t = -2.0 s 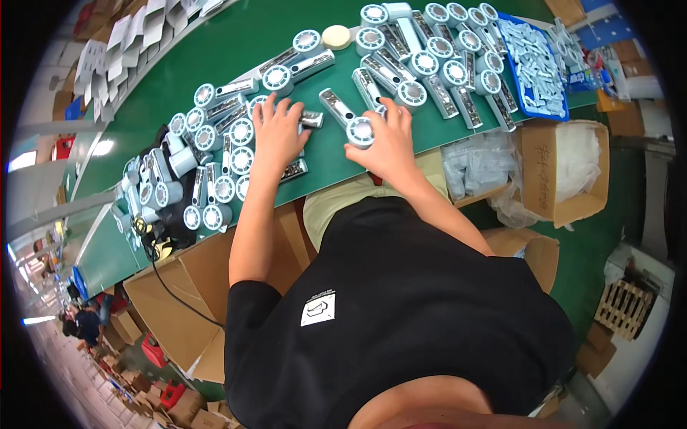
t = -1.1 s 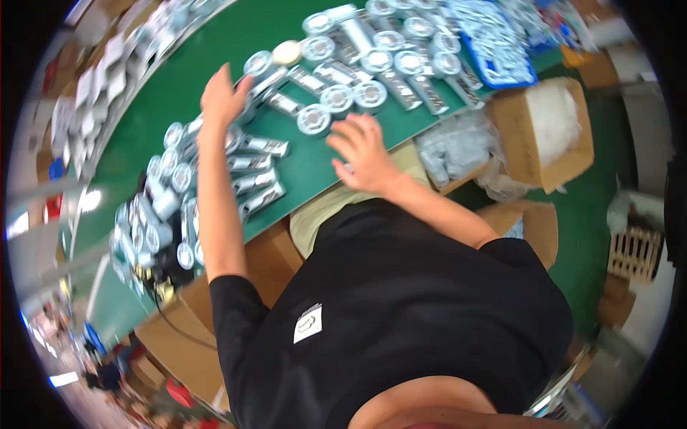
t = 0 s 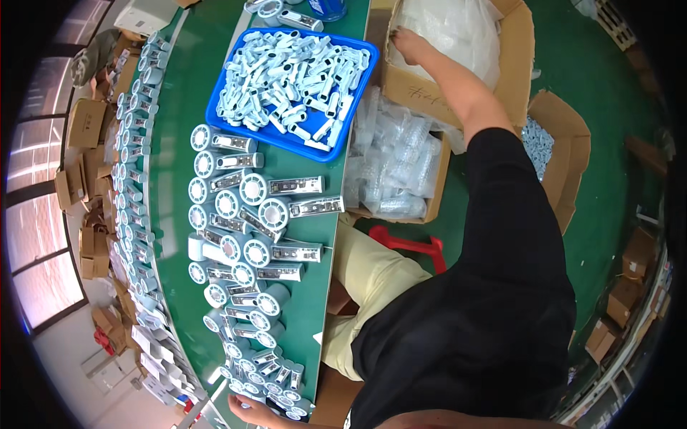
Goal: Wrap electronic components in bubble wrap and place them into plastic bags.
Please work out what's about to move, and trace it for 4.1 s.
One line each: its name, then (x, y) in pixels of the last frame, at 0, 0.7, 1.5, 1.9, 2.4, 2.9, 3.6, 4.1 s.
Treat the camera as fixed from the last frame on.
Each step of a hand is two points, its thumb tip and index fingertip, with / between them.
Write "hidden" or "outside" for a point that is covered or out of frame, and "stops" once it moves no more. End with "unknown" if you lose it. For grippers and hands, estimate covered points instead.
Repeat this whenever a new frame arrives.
stack of bubble wrap bags: (449, 38) (449, 37) (431, 11) (335, 258) (255, 90) (250, 113) stops
bubble wrap bag: hidden hidden hidden hidden hidden (267, 14) (284, 363) (293, 372)
left hand: (235, 397)/(228, 395) (255, 392)/(251, 389) (264, 395)/(263, 392) (302, 365)/(281, 326) (336, 340)/(336, 314) (321, 353)/(319, 340) (305, 377)/(294, 370) (283, 391)/(271, 383)
right hand: (407, 55)/(395, 39) (416, 60)/(420, 48) (461, 34)/(449, 29) (412, 252)/(365, 229) (312, 54)/(305, 50) (292, 39)/(302, 20) (331, 357)/(328, 356) (312, 350)/(310, 350)

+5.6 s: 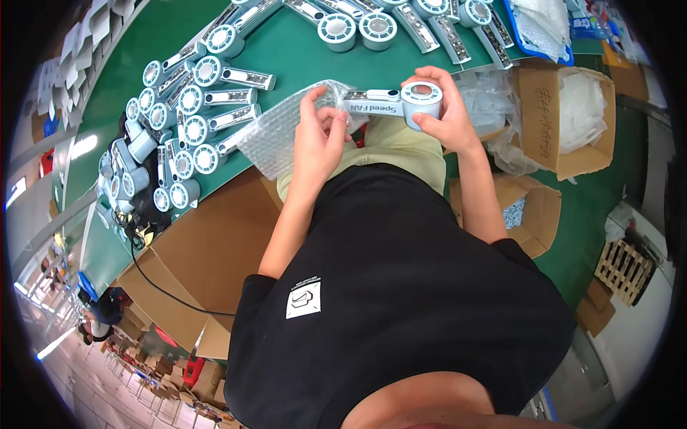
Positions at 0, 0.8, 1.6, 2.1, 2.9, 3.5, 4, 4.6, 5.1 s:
light blue handheld fan: (397, 102) (380, 103) (356, 87) (373, 127) (419, 178) (430, 153) (473, 143) hidden hidden
bubble wrap bag: (288, 129) (322, 138) (368, 102) (374, 139) (426, 154) (434, 136) (469, 140) hidden hidden
left hand: (342, 118)/(326, 92) (337, 119)/(353, 73) (364, 115)/(336, 52) (362, 149)/(366, 109) (385, 195)/(394, 176) (403, 167)/(408, 150) (432, 145)/(434, 131) (353, 142)/(356, 132) (237, 42)/(214, 29)
right hand: (420, 119)/(417, 72) (391, 128)/(374, 38) (396, 117)/(399, 63) (386, 135)/(391, 142) (426, 194)/(425, 186) (440, 171)/(442, 163) (494, 151)/(499, 143) (436, 90)/(436, 84) (426, 117)/(423, 113)

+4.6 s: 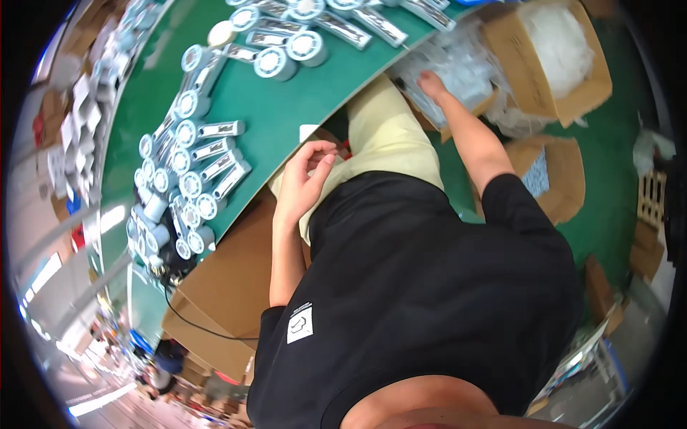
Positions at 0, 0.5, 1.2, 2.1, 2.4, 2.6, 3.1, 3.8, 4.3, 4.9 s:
light blue handheld fan: (200, 89) (206, 81) (204, 83) (217, 93) (217, 93) (217, 93) (217, 93) (232, 72) (363, 114) (355, 100)
bubble wrap bag: hidden hidden outside (354, 132) (282, 147) (264, 159) (224, 208) (256, 158) (288, 131) (279, 138)
left hand: (327, 158)/(328, 147) (208, 99)/(185, 94) (203, 103)/(182, 90) (286, 144)/(286, 119) (233, 184)/(243, 167) (219, 200)/(223, 182) (202, 258)/(201, 250) (270, 158)/(259, 158) (327, 110)/(325, 100) (321, 107)/(314, 96)
right hand: (416, 80)/(415, 74) (404, 110)/(400, 108) outside (361, 102)/(348, 90) (329, 108)/(313, 94) (315, 115)/(298, 105) (248, 134)/(234, 132) (244, 95)/(222, 78) (375, 134)/(354, 115) (369, 119)/(349, 103)

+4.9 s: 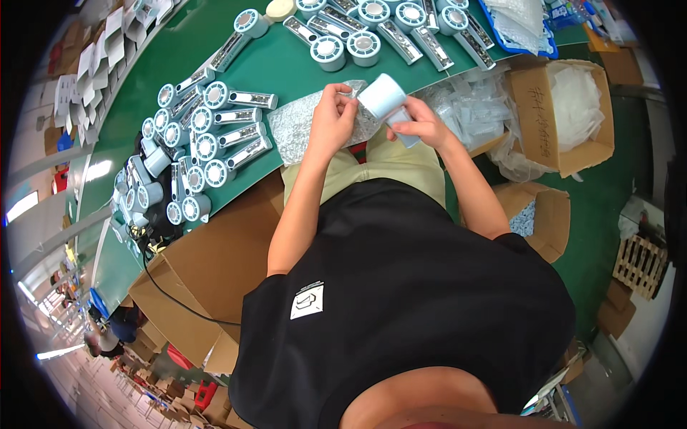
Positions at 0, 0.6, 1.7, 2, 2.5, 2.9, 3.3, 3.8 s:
light blue handheld fan: (390, 107) (387, 104) (368, 120) (374, 136) (364, 160) (371, 134) (365, 142) (386, 150)
bubble wrap bag: (306, 123) (308, 123) (331, 142) (352, 167) (342, 179) (340, 163) (342, 167) (352, 175)
left hand: (355, 105)/(351, 93) (355, 100)/(352, 90) (343, 118)/(345, 94) (364, 136)/(372, 112) (349, 128)/(351, 128) (354, 117)/(359, 115) (360, 113)/(368, 107) (374, 128)/(382, 129)
right hand: (400, 127)/(383, 108) (398, 124)/(394, 103) (401, 114)/(381, 98) (406, 124)/(398, 119) (412, 143)/(405, 136) (418, 132)/(410, 114) (408, 129)/(389, 97) (411, 165)/(392, 159)

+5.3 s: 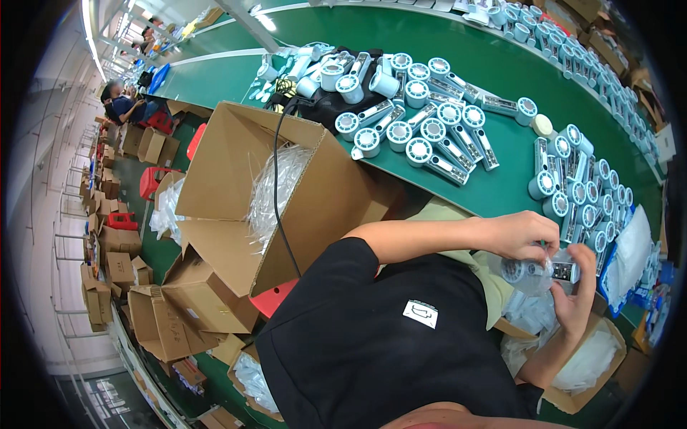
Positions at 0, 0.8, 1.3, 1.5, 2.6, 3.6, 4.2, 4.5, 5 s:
light blue handheld fan: (542, 270) (541, 274) (550, 309) (543, 303) hidden hidden hidden hidden hidden
light blue handheld fan: (542, 174) (542, 174) (542, 174) (542, 174) (531, 166) (534, 181) (534, 181) (534, 181) (556, 203)
bubble wrap bag: (518, 268) (535, 278) (547, 307) (540, 301) hidden hidden hidden hidden hidden
bubble wrap bag: hidden hidden hidden hidden hidden (489, 252) (484, 205) (483, 185) (472, 183)
left hand: (539, 263)/(544, 257) (529, 267)/(539, 264) (520, 260)/(525, 258) (514, 241)/(517, 240) (523, 187)/(524, 169) (504, 192)/(511, 182) (476, 226)/(478, 218) (473, 196)/(474, 189) (500, 206)/(500, 203)
right hand: (554, 279)/(569, 253) (543, 287)/(551, 276) (557, 318)/(556, 318) (550, 310)/(549, 312) (584, 314)/(588, 311) (538, 240)/(544, 245) (497, 226)/(498, 225) (510, 216)/(510, 206) (538, 218)/(549, 206)

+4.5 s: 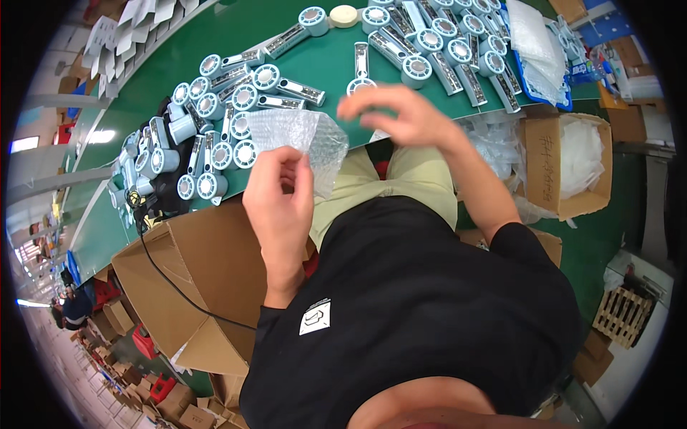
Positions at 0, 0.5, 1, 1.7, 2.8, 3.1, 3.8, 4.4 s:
light blue handheld fan: (362, 75) (408, 73) (407, 116) (406, 119) (451, 89) (420, 132) (507, 172) hidden
bubble wrap bag: (301, 142) (309, 133) (335, 99) (360, 132) (435, 117) (429, 139) (505, 164) hidden
left hand: (300, 160)/(294, 154) (355, 126)/(353, 123) (385, 110)/(385, 108) (386, 101)/(390, 90) (433, 141)/(443, 95) (428, 169)/(438, 124) (392, 165)/(407, 141) (334, 152)/(341, 141)
right hand: (364, 132)/(352, 127) (404, 100)/(405, 80) (405, 133)/(411, 118) (426, 115)/(423, 102) (477, 103)/(472, 90) (447, 141)/(452, 157) (527, 159)/(519, 166) (464, 126)/(466, 120)

